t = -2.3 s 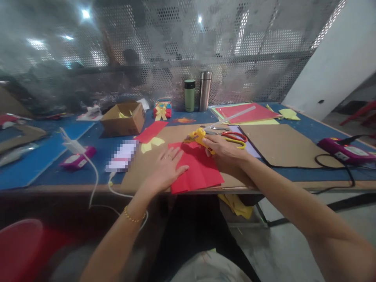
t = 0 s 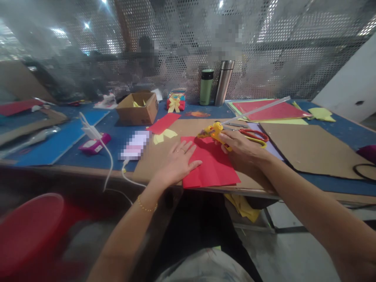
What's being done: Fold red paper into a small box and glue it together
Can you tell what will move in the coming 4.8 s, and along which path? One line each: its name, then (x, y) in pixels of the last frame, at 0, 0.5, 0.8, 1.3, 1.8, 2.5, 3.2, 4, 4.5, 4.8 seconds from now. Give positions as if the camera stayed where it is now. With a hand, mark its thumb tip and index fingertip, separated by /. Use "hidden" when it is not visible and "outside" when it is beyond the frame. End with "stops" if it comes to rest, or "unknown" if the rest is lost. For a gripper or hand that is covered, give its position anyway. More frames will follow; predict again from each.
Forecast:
yellow hot glue gun: (218, 132) (218, 133) (218, 132) (218, 132) (218, 132) (228, 133) (263, 139) (300, 144) stops
left hand: (202, 161)/(195, 146) (202, 161)/(196, 147) (202, 161)/(195, 147) (202, 160)/(195, 146) (202, 160)/(195, 147) (201, 159)/(192, 144) (198, 158)/(192, 146) (200, 159)/(199, 148) (202, 160)/(205, 150) (202, 161)/(203, 151)
right hand: (216, 134)/(221, 146) (216, 135)/(222, 146) (216, 135)/(222, 145) (215, 134)/(221, 144) (216, 134)/(220, 145) (226, 138)/(228, 149) unknown

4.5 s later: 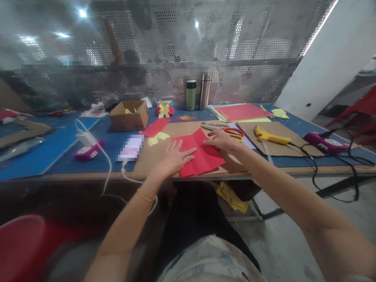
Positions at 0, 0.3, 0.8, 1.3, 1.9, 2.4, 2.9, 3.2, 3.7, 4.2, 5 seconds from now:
red folded paper: (197, 154) (196, 155) (191, 158) (190, 159) (190, 160) (190, 158) (189, 158) (189, 159) (187, 158) (187, 157) (191, 157)
left hand: (194, 156)/(195, 148) (194, 157)/(193, 149) (190, 156)/(184, 145) (185, 154)/(185, 145) (185, 155)/(185, 147) (185, 154)/(185, 145) (186, 152)/(185, 149) (190, 142)/(188, 145) (176, 135)/(182, 135) unknown

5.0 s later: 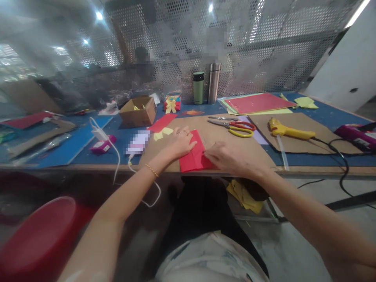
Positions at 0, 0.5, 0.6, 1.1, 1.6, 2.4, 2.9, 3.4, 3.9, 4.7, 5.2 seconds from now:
left hand: (195, 142)/(193, 139) (179, 124)/(186, 120) (181, 130)/(188, 127) (192, 149)/(192, 150) (191, 150)/(190, 151) (189, 149)/(191, 148) (185, 147)/(187, 151) (185, 146)/(190, 146) (187, 144)/(189, 140) (190, 141)/(193, 145) (191, 142)/(195, 141)
right hand: (205, 157)/(202, 160) (196, 158)/(191, 155) (196, 158)/(191, 155) (201, 150)/(200, 156) (187, 141)/(182, 141) (195, 134)/(188, 135) (204, 141)/(195, 143) (203, 143)/(195, 146) (207, 140)/(198, 142) (200, 135)/(205, 141) (194, 142)/(197, 139)

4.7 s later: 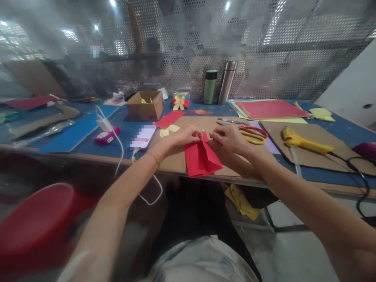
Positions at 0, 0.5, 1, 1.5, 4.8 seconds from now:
red folded paper: (202, 156) (205, 158) (211, 156) (211, 152) (200, 151)
right hand: (209, 135)/(214, 142) (202, 142)/(205, 140) (207, 139)/(203, 136) (211, 142)/(201, 143) (201, 141)/(195, 146)

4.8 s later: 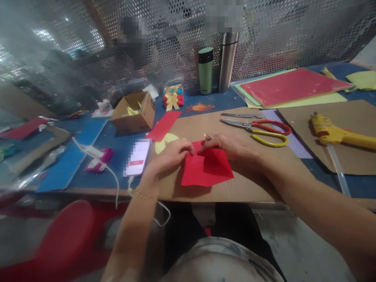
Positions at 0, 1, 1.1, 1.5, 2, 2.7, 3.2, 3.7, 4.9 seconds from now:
red folded paper: (206, 165) (205, 169) (205, 168) (206, 166) (207, 168) (213, 170) (212, 169) (201, 161) (198, 170)
left hand: (186, 154)/(192, 158) (186, 157)/(192, 161) (183, 159)/(192, 161) (182, 163)/(194, 158) (181, 165)/(190, 150) (179, 174)/(190, 158) (174, 159)/(181, 153) (178, 158)/(182, 166) (175, 162)/(186, 171)

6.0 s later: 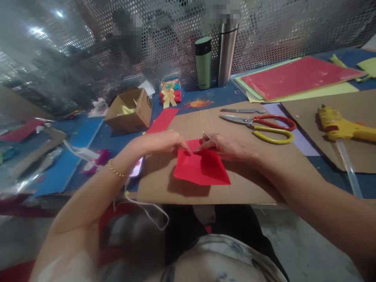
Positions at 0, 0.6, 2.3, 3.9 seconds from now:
red folded paper: (201, 164) (196, 162) (203, 155) (216, 160)
left hand: (178, 152)/(189, 159) (182, 156)/(190, 157) (186, 144)/(197, 149) (193, 150)/(200, 157)
right hand: (203, 151)/(197, 158) (206, 150)/(194, 155) (210, 146)/(197, 149) (223, 138)/(208, 143)

